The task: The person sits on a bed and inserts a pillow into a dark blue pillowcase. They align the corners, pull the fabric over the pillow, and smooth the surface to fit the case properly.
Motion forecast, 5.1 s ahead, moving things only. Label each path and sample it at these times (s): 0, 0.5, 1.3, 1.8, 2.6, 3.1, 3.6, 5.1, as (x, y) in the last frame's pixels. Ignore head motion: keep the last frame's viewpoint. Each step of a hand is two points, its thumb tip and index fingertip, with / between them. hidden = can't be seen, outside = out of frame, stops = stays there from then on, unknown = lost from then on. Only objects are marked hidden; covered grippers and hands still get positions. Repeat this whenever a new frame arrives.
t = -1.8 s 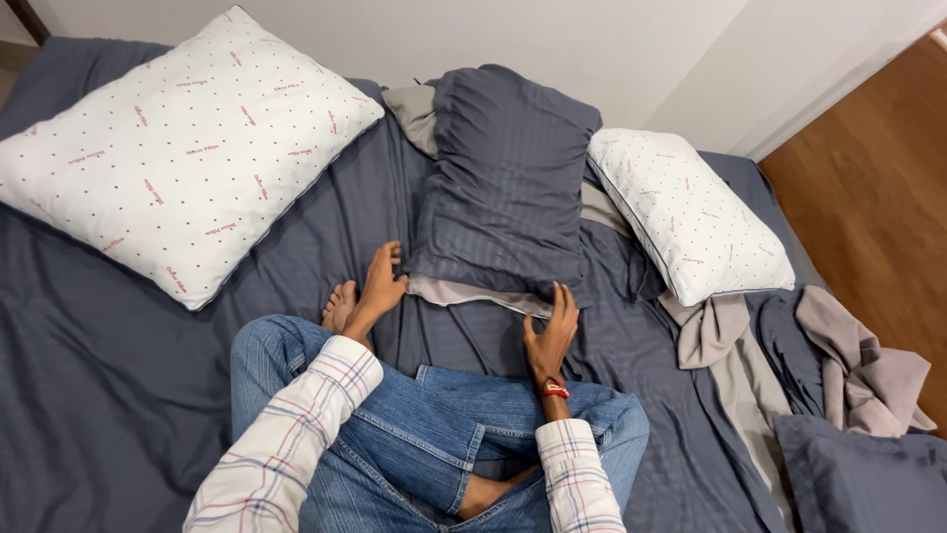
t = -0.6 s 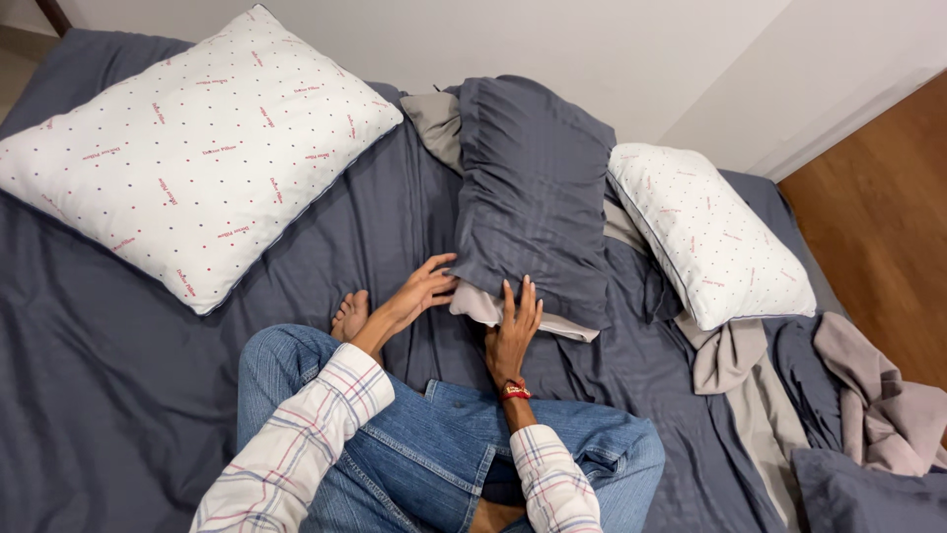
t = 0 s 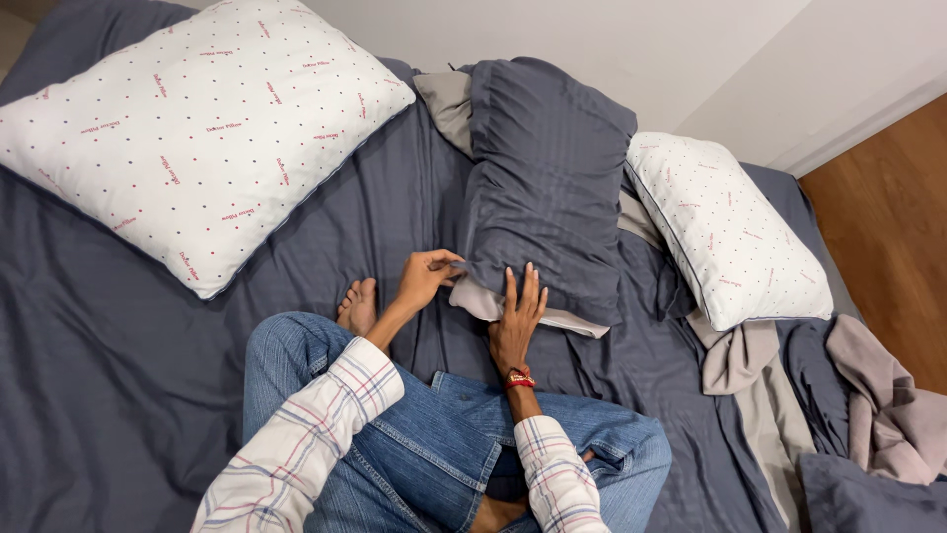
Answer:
dark blue pillowcase: (545, 185) (545, 196) (541, 199) (541, 203) (548, 205) (540, 216) (536, 220) (570, 172)
pillow with beige cover: (496, 305) (545, 324) (512, 323) (521, 325) (514, 310) (508, 337) (508, 347) (524, 282)
left hand: (457, 264)/(465, 258) (445, 307)/(456, 274) (446, 298)/(461, 288) (439, 307)/(463, 264) (451, 265)/(470, 249) (401, 297)/(412, 287) (423, 302)/(403, 269) (441, 258)/(421, 227)
right hand: (508, 314)/(511, 269) (489, 326)/(506, 275) (609, 338)/(612, 317) (622, 330)/(622, 312) (599, 339)/(600, 325) (601, 349)/(599, 337) (584, 356)/(606, 330) (600, 328)/(622, 314)

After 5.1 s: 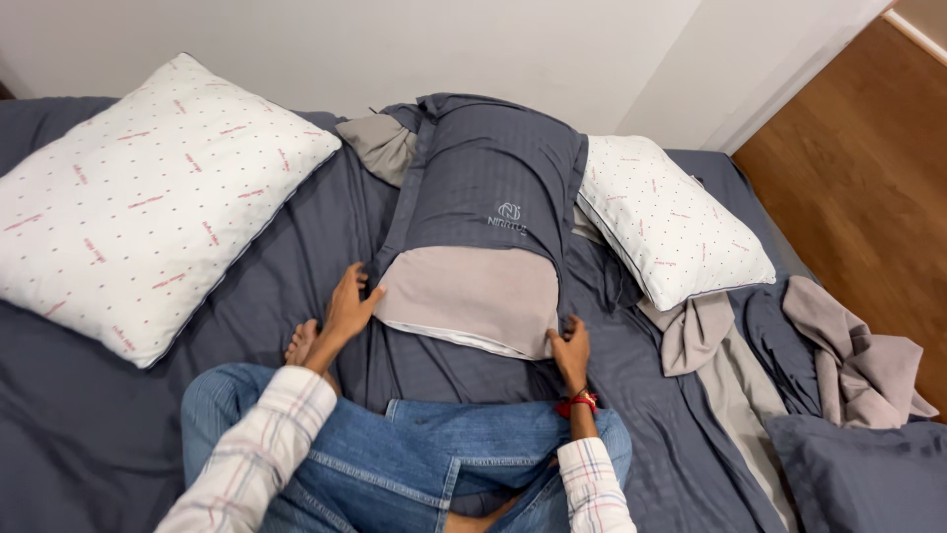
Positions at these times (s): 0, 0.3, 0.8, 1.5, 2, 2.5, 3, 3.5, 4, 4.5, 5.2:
dark blue pillowcase: (491, 185) (490, 187) (480, 197) (487, 191) (486, 191) (491, 201) (495, 204) (488, 204) (479, 214) (478, 226) (477, 236)
pillow with beige cover: (469, 296) (473, 298) (473, 309) (475, 302) (487, 304) (500, 322) (426, 316) (462, 321) (460, 330) (457, 336) (458, 360)
left hand: (382, 288)/(358, 262) (390, 279)/(378, 267) (376, 313)/(372, 300) (401, 313)/(407, 284) (470, 282)/(493, 255) (502, 305)/(498, 298) (518, 319)/(517, 308) (390, 275)/(400, 259) (385, 292)/(391, 276) (373, 300)/(383, 282) (381, 349)/(382, 328)
right hand: (552, 327)/(571, 310) (547, 323)/(558, 306) (554, 332)/(561, 310) (521, 319)/(528, 289) (521, 318)/(527, 288) (539, 308)/(549, 291) (540, 311)/(549, 294) (549, 315)/(552, 307) (552, 320)/(555, 300) (546, 346)/(546, 340) (548, 350)/(551, 346)

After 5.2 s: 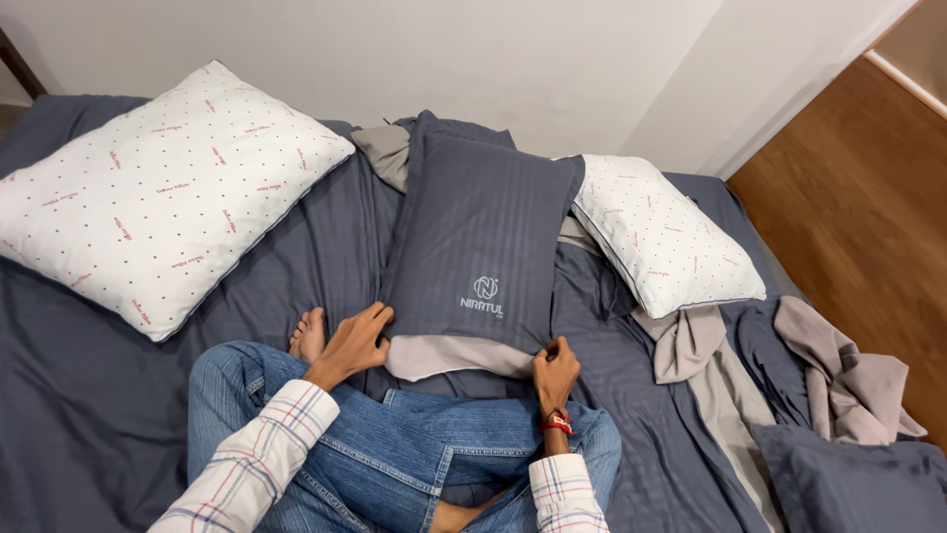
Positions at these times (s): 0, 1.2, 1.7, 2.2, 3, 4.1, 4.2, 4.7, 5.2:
dark blue pillowcase: (482, 237) (479, 241) (472, 259) (465, 270) (460, 275) (471, 254) (470, 257) (471, 259) (459, 268)
pillow with beige cover: (459, 355) (453, 369) (449, 387) (450, 395) (451, 396) (458, 389) (457, 392) stops
left hand: (386, 339)/(388, 320) (403, 301)/(402, 309) (406, 321)/(400, 333) (405, 328)/(403, 335) (427, 310)/(417, 279) (420, 287)/(417, 279) (413, 288)/(410, 289) (411, 291)/(405, 295) (408, 283)/(401, 299)
right hand: (547, 351)/(550, 348) (549, 336)/(547, 333) (540, 350)/(539, 352) (540, 350)/(539, 357) (533, 324)/(551, 303) (539, 308)/(539, 304) (542, 308)/(541, 307) stops

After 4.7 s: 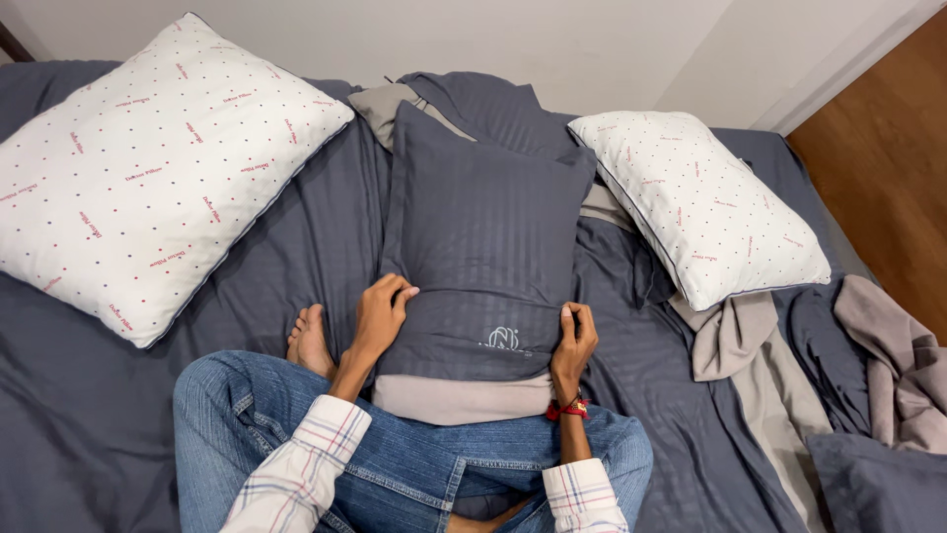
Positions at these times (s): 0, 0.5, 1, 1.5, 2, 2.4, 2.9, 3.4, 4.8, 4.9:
dark blue pillowcase: (481, 252) (467, 262) (473, 261) (474, 260) (493, 209) (488, 212) (481, 213) (466, 208) (468, 219) (466, 221)
pillow with beige cover: (462, 400) (462, 405) (463, 405) (462, 402) (469, 337) (470, 335) (464, 335) (493, 338) (472, 341) (468, 345)
left hand: (414, 289)/(408, 291) (410, 280)/(404, 297) (431, 298)/(415, 304) (427, 327)/(406, 302) (388, 275)/(369, 270) (383, 322)/(379, 310) (381, 323)/(392, 316) (380, 327)/(391, 319) (413, 361)/(413, 354) (416, 378)/(419, 365)
right hand: (568, 309)/(564, 311) (560, 312)/(561, 310) (569, 315)/(566, 323) (529, 339)/(551, 314) (548, 311)/(591, 278) (510, 342)/(553, 287) (456, 359)/(491, 307) (439, 311)/(453, 258) (489, 367)/(496, 306) (493, 364)/(516, 305)

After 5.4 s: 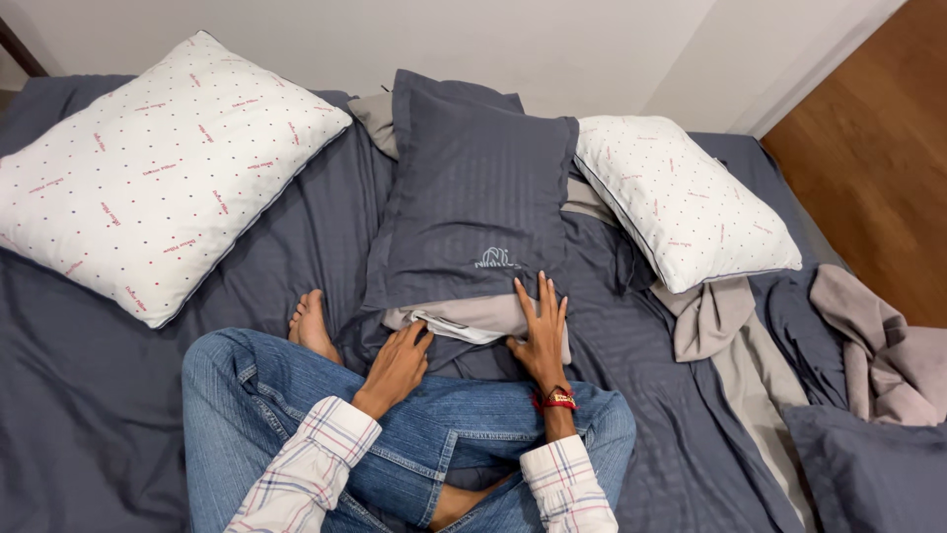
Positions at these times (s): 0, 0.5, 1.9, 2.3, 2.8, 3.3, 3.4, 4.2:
left hand: (424, 357)/(429, 331) (460, 357)/(457, 323) (548, 378)/(544, 351) (550, 381)/(550, 355) (539, 360)/(555, 326) (523, 377)/(528, 346) (499, 371)/(495, 351) (409, 351)/(412, 335)
right hand: (507, 343)/(516, 280) (527, 318)/(531, 288) (546, 332)/(556, 310) (546, 338)/(566, 319) (573, 324)/(585, 312) (569, 325)/(576, 312) (570, 325)/(575, 312) (522, 320)/(518, 309)

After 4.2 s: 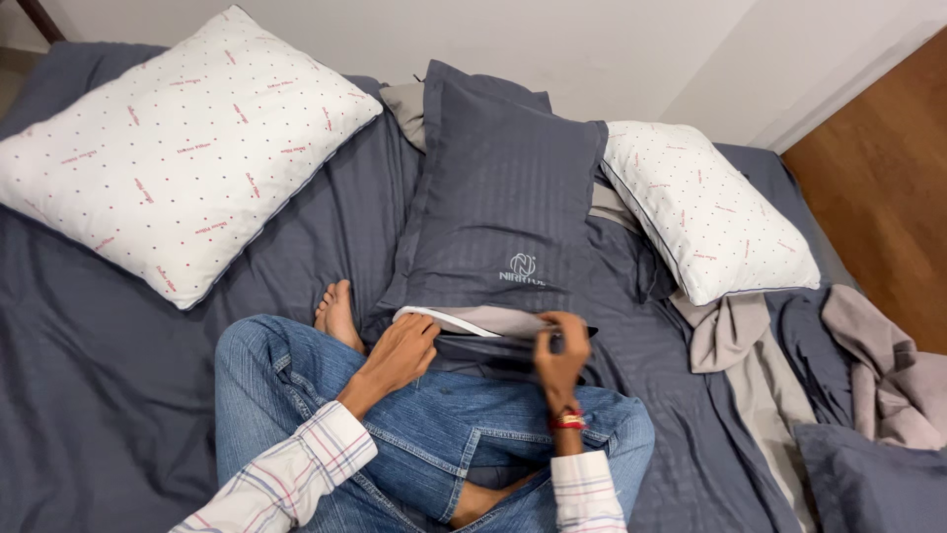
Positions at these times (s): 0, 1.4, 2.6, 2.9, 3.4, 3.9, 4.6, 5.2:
dark blue pillowcase: (500, 215) (498, 228) (508, 228) (505, 229) (508, 238) (508, 229) (504, 236) (499, 234)
pillow with beige cover: (485, 320) (496, 317) (553, 322) (550, 323) hidden hidden (489, 314) (472, 314)
left hand: (432, 346)/(436, 331) (424, 316)/(425, 294) (418, 295)/(420, 283) (419, 302)/(426, 287) (419, 310)/(422, 282) (412, 268)/(418, 258) (396, 292)/(392, 270) (387, 297)/(361, 270)
right hand: (548, 325)/(545, 313) (573, 350)/(570, 335) (579, 337)/(575, 318) (578, 330)/(592, 308) (595, 335)/(596, 321) (580, 345)/(589, 327) (605, 336)/(599, 332) (564, 349)/(571, 339)

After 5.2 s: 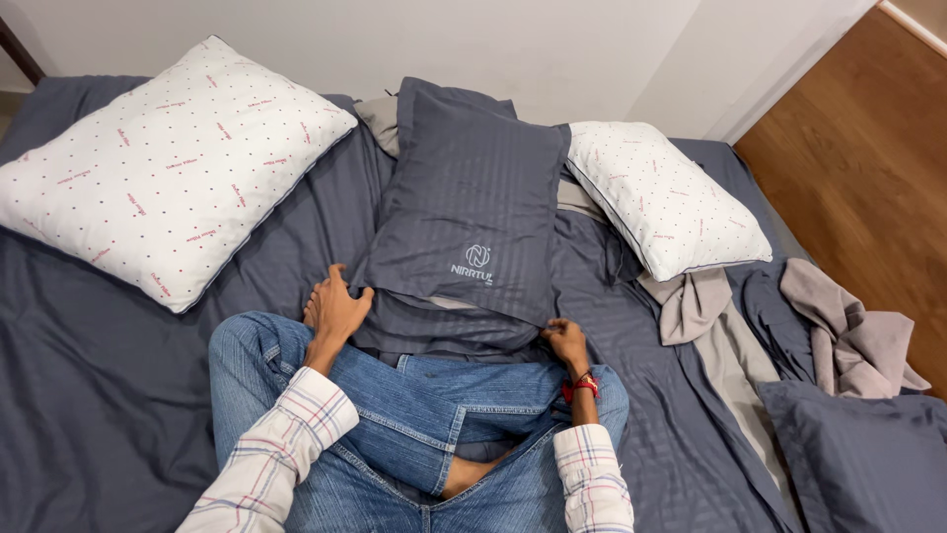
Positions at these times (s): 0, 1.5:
pillow with beige cover: (451, 303) (476, 309)
left hand: (367, 292)/(340, 269) (392, 293)/(395, 281)
right hand: (542, 331)/(549, 322) (555, 315)/(557, 304)

